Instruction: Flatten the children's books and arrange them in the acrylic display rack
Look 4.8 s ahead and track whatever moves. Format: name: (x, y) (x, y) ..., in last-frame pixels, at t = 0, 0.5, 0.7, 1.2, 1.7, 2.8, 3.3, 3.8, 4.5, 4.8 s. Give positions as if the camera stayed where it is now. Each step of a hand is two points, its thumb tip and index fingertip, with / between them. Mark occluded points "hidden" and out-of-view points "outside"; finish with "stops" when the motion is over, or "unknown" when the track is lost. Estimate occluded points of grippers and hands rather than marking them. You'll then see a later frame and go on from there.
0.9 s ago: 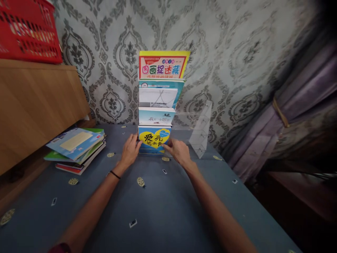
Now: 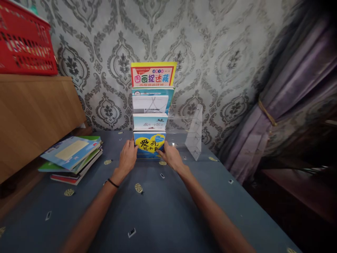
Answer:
left hand: (136, 146)/(136, 141) (135, 145)/(136, 139) (135, 145)/(136, 138) (135, 144)/(137, 139) (135, 144)/(138, 140) (136, 145)/(137, 145) (138, 145)/(138, 142) (137, 145)/(138, 141) (126, 142)/(129, 134) (129, 143)/(132, 137)
right hand: (158, 150)/(162, 148) (157, 147)/(161, 146) (158, 147)/(161, 146) (157, 147)/(161, 146) (159, 151)/(162, 145) (160, 150)/(162, 145) (167, 141)/(165, 135) (166, 143)/(164, 141) (164, 148)/(165, 150) (161, 153)/(164, 154)

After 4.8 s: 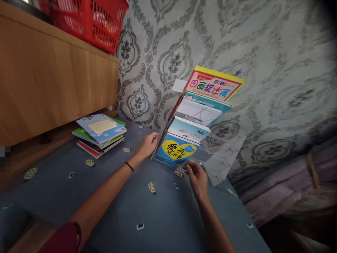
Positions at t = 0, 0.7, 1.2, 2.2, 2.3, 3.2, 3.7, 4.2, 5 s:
light blue fairy tale book: (101, 126) (101, 126) (101, 126) (101, 126) (101, 126) (102, 125) (114, 138) (125, 159) (146, 195)
left hand: (155, 140)/(160, 136) (163, 145)/(166, 133) (163, 146)/(166, 132) (162, 146)/(165, 133) (157, 147)/(160, 135) (109, 137)/(112, 130) (121, 156)/(126, 143) (135, 188)/(136, 171) (105, 159)/(125, 166)
right hand: (186, 163)/(186, 165) (186, 155)/(196, 146) (187, 154)/(193, 144) (192, 156)/(196, 148) (192, 162)/(197, 154) (158, 186)/(153, 183) (155, 170)/(146, 170) (140, 168)/(141, 166) (168, 235)/(152, 227)

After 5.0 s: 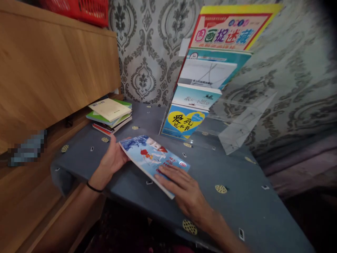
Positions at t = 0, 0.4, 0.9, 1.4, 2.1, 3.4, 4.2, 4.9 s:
light blue fairy tale book: (154, 160) (161, 169) (161, 168) (167, 172) stops
left hand: (115, 133)/(134, 138) (138, 151)/(138, 150) (154, 150)/(155, 147) (157, 160)/(156, 157) (160, 152)/(162, 144) (158, 148)/(158, 143) (154, 148)/(159, 135) (156, 146)/(158, 138)
right hand: (172, 185)/(156, 178) (192, 194)/(174, 189) (179, 218)/(170, 206) (181, 176)/(174, 165) (176, 165)/(181, 154) (161, 153)/(165, 157) (153, 147)/(152, 149) (169, 154)/(168, 146)

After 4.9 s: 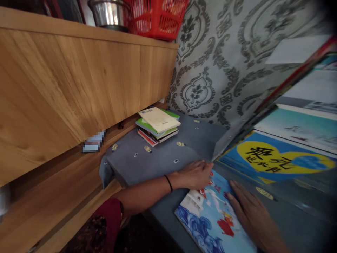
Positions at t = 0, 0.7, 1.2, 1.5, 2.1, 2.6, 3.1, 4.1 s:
light blue fairy tale book: (217, 214) (209, 213) (217, 211) (221, 208) (240, 219) (225, 222) (222, 219) (222, 219)
left hand: (210, 178)/(213, 167) (210, 177)/(213, 166) (222, 202)/(213, 181) (242, 201)/(224, 173) (214, 224)/outside (217, 231)/(229, 232) (214, 230)/(229, 227) (213, 245)/(229, 227)
right hand: (228, 195)/(225, 181) (236, 199)/(233, 185) (244, 202)/(241, 187) (264, 203)/(253, 184) (296, 205)/(269, 194) (247, 198)/(231, 187) (193, 182)/(192, 168) (253, 245)/(256, 220)

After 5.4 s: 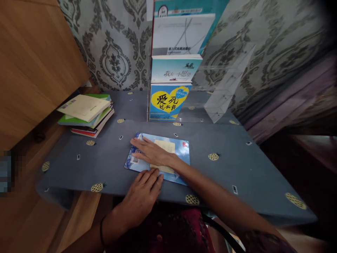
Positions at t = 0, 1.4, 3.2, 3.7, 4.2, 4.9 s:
light blue fairy tale book: (158, 157) (158, 157) (170, 147) (169, 134) (153, 156) (150, 157)
left hand: (157, 189)/(164, 176) (180, 160)/(181, 149) (150, 144)/(150, 151) (149, 127)/(144, 139) (142, 139)/(141, 139) (145, 131)/(150, 131)
right hand: (131, 156)/(128, 143) (195, 153)/(185, 138) unknown

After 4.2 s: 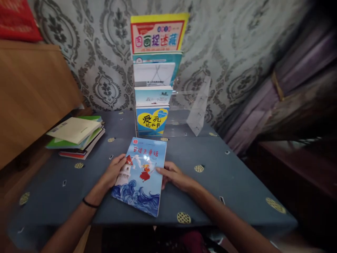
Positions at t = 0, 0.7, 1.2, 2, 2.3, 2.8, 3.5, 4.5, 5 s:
left hand: (131, 156)/(130, 157) (133, 148)/(139, 148) (134, 149)/(141, 148) (135, 148)/(141, 144) (134, 150)/(141, 145) (134, 151)/(142, 144) (151, 155)/(159, 150) (150, 158)/(164, 154) (145, 167)/(163, 165)
right hand: (156, 169)/(151, 173) (164, 155)/(168, 165) (165, 146)/(161, 144) (141, 151)/(142, 146) (139, 151)/(142, 145) (147, 156)/(149, 148) (163, 156)/(161, 153) (167, 153)/(164, 156) (166, 152)/(165, 157)

